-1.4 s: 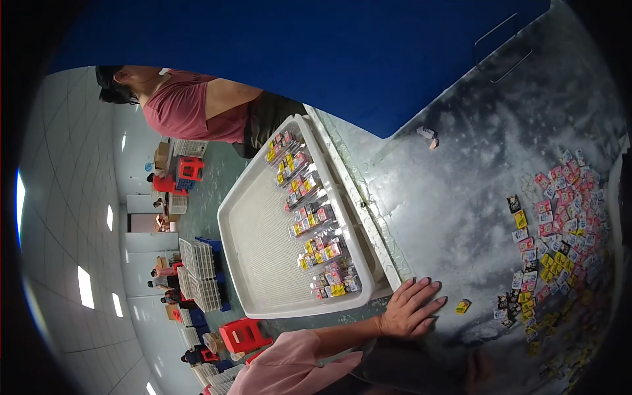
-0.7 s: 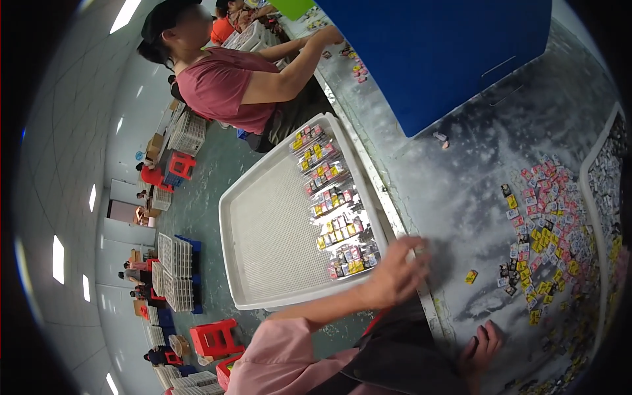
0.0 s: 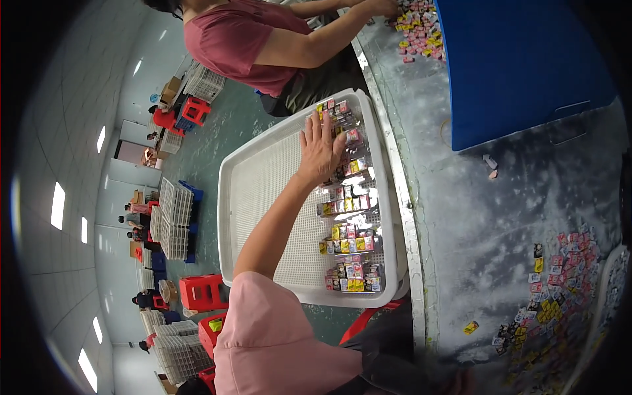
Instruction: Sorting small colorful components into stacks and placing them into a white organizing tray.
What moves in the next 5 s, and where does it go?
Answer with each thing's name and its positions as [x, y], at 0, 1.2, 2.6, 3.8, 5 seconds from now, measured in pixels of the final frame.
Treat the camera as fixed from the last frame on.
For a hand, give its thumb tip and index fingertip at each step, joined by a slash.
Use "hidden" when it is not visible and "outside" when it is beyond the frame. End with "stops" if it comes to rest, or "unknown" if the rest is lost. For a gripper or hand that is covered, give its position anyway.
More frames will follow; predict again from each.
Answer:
filled clear pack of colorful pieces: [333, 110] [317, 108] [483, 285] stops
left hand: [343, 136]/[324, 115] [289, 111]/[289, 120] [442, 286]/[445, 261] [391, 223]/[375, 187] [484, 367]/[511, 345]
right hand: [450, 379]/[458, 374] [448, 386]/[456, 377] [443, 382]/[451, 374] [461, 373]/[468, 364] outside

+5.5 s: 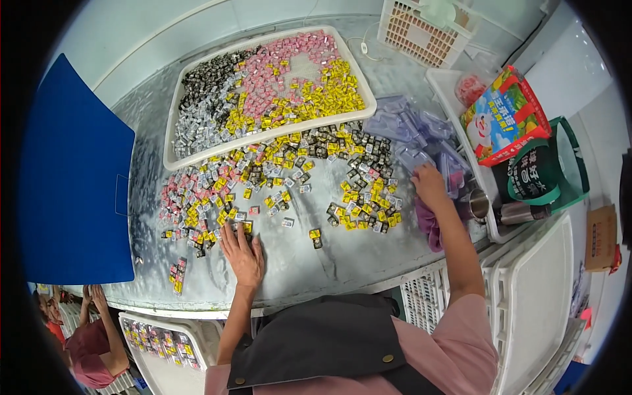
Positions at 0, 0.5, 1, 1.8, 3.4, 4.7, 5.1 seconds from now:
clear plastic blister shell: [416, 161] [409, 162] [419, 157] [281, 260] stops
bunch of loose yellow, black and pink pieces: [367, 197] [367, 197] [367, 197] [362, 201] [267, 229] [269, 194] [260, 204]
left hand: [255, 238]/[239, 223] [253, 238]/[238, 223] [260, 237]/[243, 221] [249, 238]/[230, 223] [256, 255]/[249, 243] [273, 214]/[259, 192] [266, 238]/[261, 222]
right hand: [417, 178]/[419, 171] [415, 180]/[418, 172] [429, 167]/[430, 165] [354, 205]/[364, 179] [300, 234]/[291, 214] [285, 193]/[273, 178] [287, 223]/[278, 208]

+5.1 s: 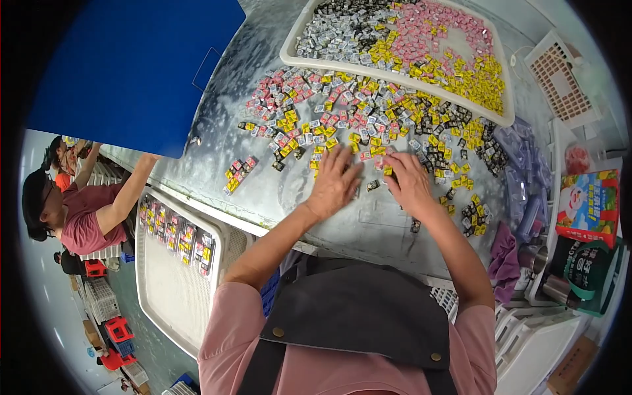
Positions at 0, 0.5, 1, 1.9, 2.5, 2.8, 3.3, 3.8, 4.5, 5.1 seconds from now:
row of small colorful pieces: hidden [381, 165] [381, 167] [381, 174] [377, 172] [374, 172] [368, 172] [370, 172] [374, 172] [378, 173]
left hand: [356, 181]/[361, 163] [369, 177]/[370, 162] [371, 175]/[373, 160] [373, 181]/[374, 166] [369, 187]/[368, 170] [369, 195]/[369, 184] [346, 184]/[342, 176] [350, 178]/[349, 169] [352, 179]/[351, 161] [355, 165]/[353, 159]
right hand: [387, 178]/[387, 159] [390, 170]/[391, 158] [390, 173]/[388, 158] [394, 177]/[389, 164] [385, 182]/[380, 169] [384, 181]/[379, 168] [402, 184]/[401, 170] [399, 193]/[402, 185] [396, 180]/[399, 169] [401, 189]/[404, 183]

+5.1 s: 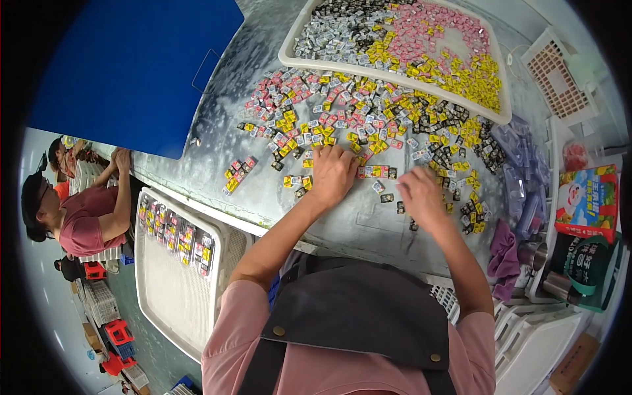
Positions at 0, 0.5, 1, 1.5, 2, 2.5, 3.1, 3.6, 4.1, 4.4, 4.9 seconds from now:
clear plastic blister shell: [379, 215] [379, 215] [379, 215] [379, 215] [379, 215] [379, 215] [379, 215] [379, 215] [379, 215] [379, 215] [364, 220]
row of small colorful pieces: [375, 172] [375, 172] [375, 172] [375, 172] [381, 172] [378, 171] [378, 173] [379, 174] [368, 215] stops
left hand: [355, 164]/[352, 158] [345, 156]/[343, 148] [360, 179]/[358, 165] [372, 215]/[380, 199] [358, 188]/[360, 169] [362, 175]/[366, 162] [365, 180]/[373, 165] [365, 178]/[371, 165] [352, 219]/[359, 206] [347, 223]/[358, 211] [340, 226]/[354, 210]
right hand: [400, 188]/[403, 182] [401, 191]/[406, 184] [407, 202]/[410, 186] [417, 219]/[417, 198] [414, 185]/[415, 167] [395, 182]/[390, 167] [392, 184]/[388, 171] [393, 183]/[390, 171] [378, 225]/[379, 216] [378, 227]/[377, 217] [383, 233]/[382, 219]

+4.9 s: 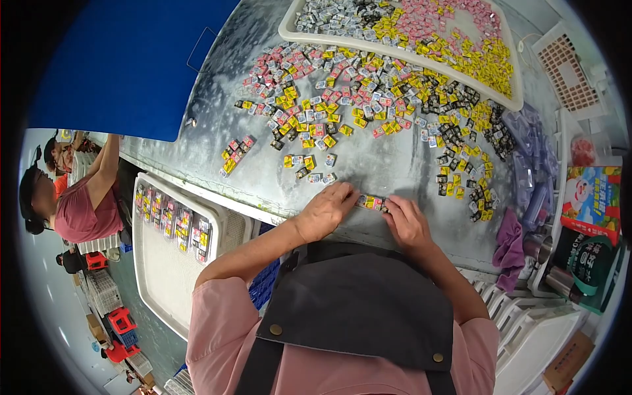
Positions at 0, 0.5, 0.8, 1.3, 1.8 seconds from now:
left hand: [343, 209]/[358, 192] [335, 215]/[352, 195] [335, 215]/[350, 196] [353, 222]/[363, 197] [354, 154]/[352, 130]
right hand: [388, 216]/[387, 202] [395, 219]/[394, 211] [395, 218]/[392, 209] [372, 233]/[373, 198] [386, 142]/[386, 123]

